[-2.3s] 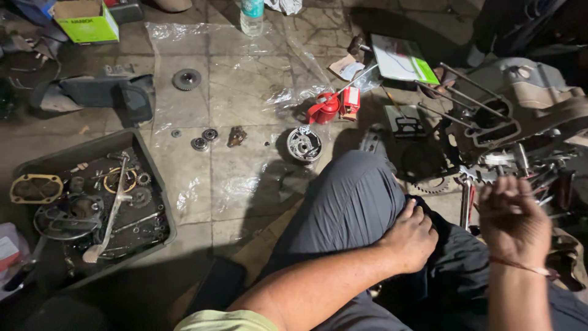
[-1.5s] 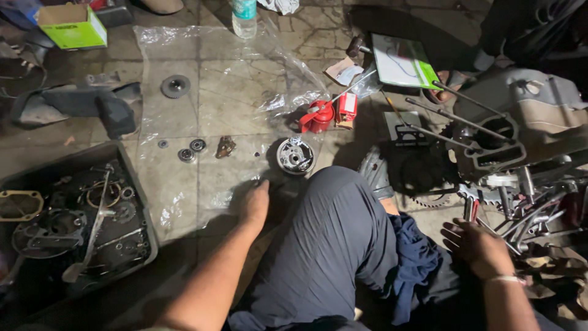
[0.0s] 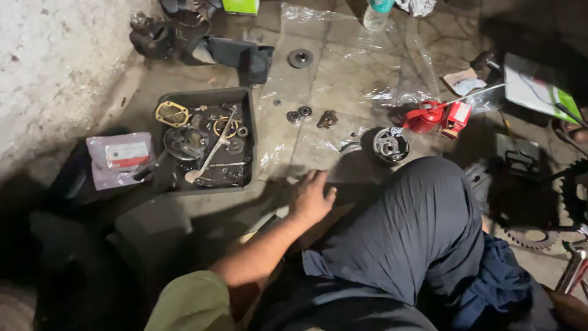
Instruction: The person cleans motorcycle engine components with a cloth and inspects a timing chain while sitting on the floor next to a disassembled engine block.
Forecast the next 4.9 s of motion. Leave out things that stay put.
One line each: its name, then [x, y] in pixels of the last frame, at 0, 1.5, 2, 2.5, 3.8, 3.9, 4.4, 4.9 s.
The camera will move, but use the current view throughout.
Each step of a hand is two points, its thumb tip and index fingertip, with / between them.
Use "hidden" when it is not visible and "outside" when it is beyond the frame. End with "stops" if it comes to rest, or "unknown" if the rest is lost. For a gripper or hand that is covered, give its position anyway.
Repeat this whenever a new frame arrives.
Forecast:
dark metal timing chain: hidden hidden hidden [443, 109] outside outside outside outside
left hand: [335, 190]/[329, 171] [221, 156]/[211, 155] [303, 98]/[300, 92] [462, 42]/[466, 29] outside outside outside outside
right hand: [430, 262]/[432, 268] [489, 275]/[490, 278] [508, 284]/[505, 283] [524, 287]/[528, 295] outside outside outside outside

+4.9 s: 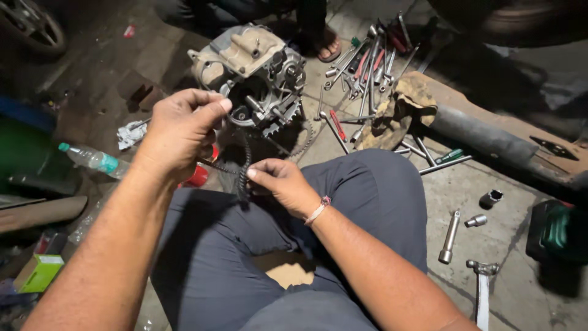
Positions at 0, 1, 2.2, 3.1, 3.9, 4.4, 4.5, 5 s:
dark metal timing chain: [243, 165] [233, 168] [306, 148] [323, 115] [327, 139] [336, 136] [332, 131] [336, 142]
dirty tan rag: [401, 110] [401, 110] [397, 116] [346, 108] [344, 121] [361, 105] [355, 107] [370, 99]
left hand: [222, 100]/[221, 99] [179, 179]/[187, 171] [304, 142]/[306, 147] [327, 109]/[325, 102] [317, 139]/[319, 132] [334, 146]/[320, 141] [336, 136]/[329, 141] [311, 170]/[306, 174]
right hand: [247, 169]/[242, 169] [296, 147]/[291, 149] [398, 110]/[395, 98] [341, 123]/[318, 131] [333, 123]/[329, 119] [362, 99]/[352, 91] [364, 97]/[354, 92] [379, 69]/[373, 71]

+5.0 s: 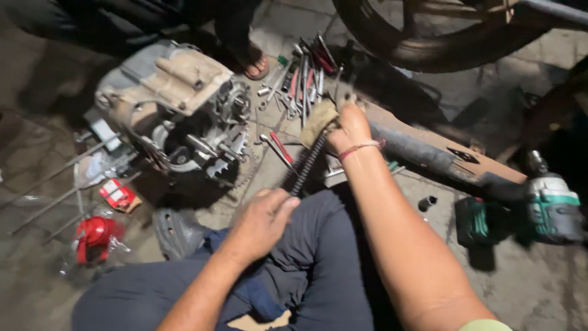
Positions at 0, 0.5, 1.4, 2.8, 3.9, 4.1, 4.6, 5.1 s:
dark metal timing chain: [307, 165] [297, 163] [310, 158] [295, 160] [285, 160] [290, 172] [291, 149] [288, 152]
dirty tan rag: [326, 118] [317, 125] [322, 130] [318, 123] [300, 117] [297, 119] [310, 114] [307, 119]
left hand: [295, 201]/[286, 204] [306, 165]/[287, 141] [318, 171]/[311, 178] [303, 171]/[291, 157] [274, 150]/[276, 123] [281, 152]/[286, 130] [290, 161]/[284, 162] [288, 153]/[283, 157]
right hand: [333, 91]/[329, 93] [325, 110]/[316, 107] [329, 111]/[329, 118] [317, 100]/[317, 103] [300, 122]/[290, 112] [286, 127]/[287, 131] [294, 121]/[292, 120] [289, 129]/[287, 126]

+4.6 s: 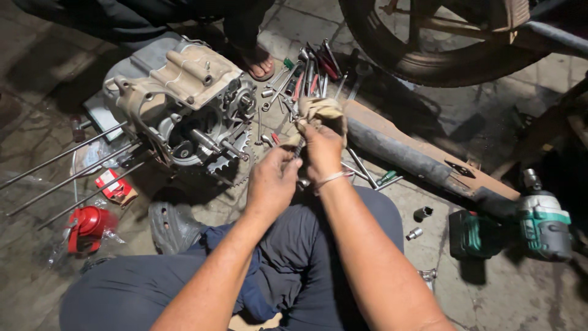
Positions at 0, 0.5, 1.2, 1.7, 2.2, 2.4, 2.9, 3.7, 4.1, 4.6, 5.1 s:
dark metal timing chain: [299, 151] [295, 153] [298, 154] [292, 147] [292, 146] [291, 151] [278, 149] [184, 156] [86, 236] [134, 237] [157, 277]
dirty tan rag: [320, 118] [316, 122] [322, 120] [314, 117] [347, 121] [359, 118] [305, 114] [296, 142] [317, 172] stops
left hand: [297, 163]/[291, 163] [295, 155]/[289, 158] [301, 168]/[292, 178] [297, 153]/[293, 158] [253, 132]/[264, 139] [253, 125]/[264, 128] [283, 124]/[283, 131] [39, 124]/[79, 125] [44, 180]/[72, 179] [5, 223]/[35, 220] outside
right hand: [303, 123]/[301, 123] [298, 131]/[296, 128] [306, 124]/[308, 122] [298, 127]/[302, 123] [350, 115]/[340, 121] [362, 105]/[351, 112] [293, 134]/[290, 128] [301, 148]/[296, 148] [273, 182]/[282, 166] [224, 219]/[221, 219] [222, 198]/[217, 199]

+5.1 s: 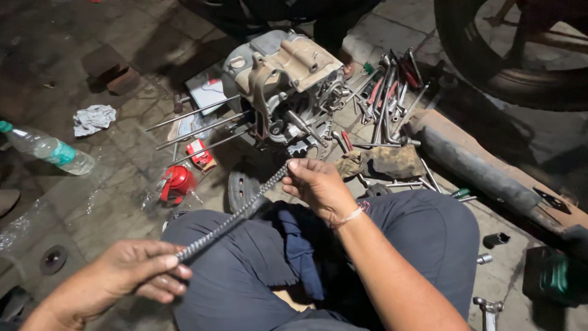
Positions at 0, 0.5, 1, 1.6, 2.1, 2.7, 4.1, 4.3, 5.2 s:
dark metal timing chain: [234, 216] [212, 194] [211, 182] [205, 161] [205, 152] [211, 151] [231, 159] [227, 153] [212, 165]
left hand: [173, 251]/[184, 252] [153, 238]/[161, 245] [150, 222]/[159, 228] [146, 199]/[145, 213] [151, 192]/[154, 202] [163, 190]/[166, 201] [182, 193]/[198, 190] [174, 191]/[187, 187] [163, 195]/[169, 195]
right hand: [294, 164]/[290, 165] [275, 150]/[266, 155] [264, 136]/[257, 137] [262, 140]/[251, 137] [262, 133]/[255, 135] [265, 131]/[262, 133] [274, 126]/[276, 136] [284, 129]/[278, 141] [260, 136]/[251, 141]

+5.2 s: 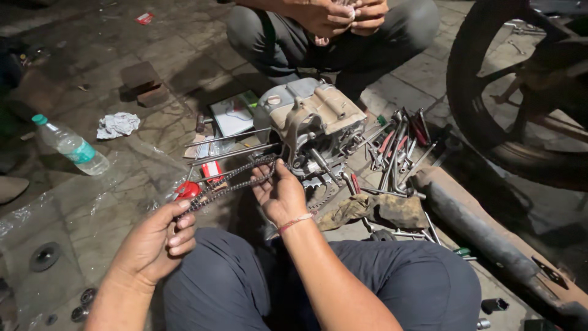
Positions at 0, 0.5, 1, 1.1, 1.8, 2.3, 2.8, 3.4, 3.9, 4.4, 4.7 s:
dark metal timing chain: [231, 182] [233, 178] [239, 170] [241, 172] [244, 169] [264, 174] [276, 165] [281, 162] [264, 156] [270, 157] [267, 163]
left hand: [184, 205]/[188, 205] [183, 202]/[185, 205] [189, 198]/[190, 199] [191, 199]/[189, 203] [193, 196]/[194, 197] [221, 191]/[225, 192] [240, 176]/[246, 171] [244, 170]/[242, 163] [228, 165]/[222, 161] [234, 150]/[223, 143] [234, 171]/[222, 161]
right hand: [279, 160]/[270, 163] [285, 156]/[277, 157] [297, 171]/[288, 174] [308, 171]/[301, 175] [296, 158]/[297, 165] [321, 171]/[320, 174] [340, 171]/[343, 169] [332, 155]/[336, 142] [327, 163]/[323, 153] [314, 161]/[314, 156] [315, 161]/[315, 158]

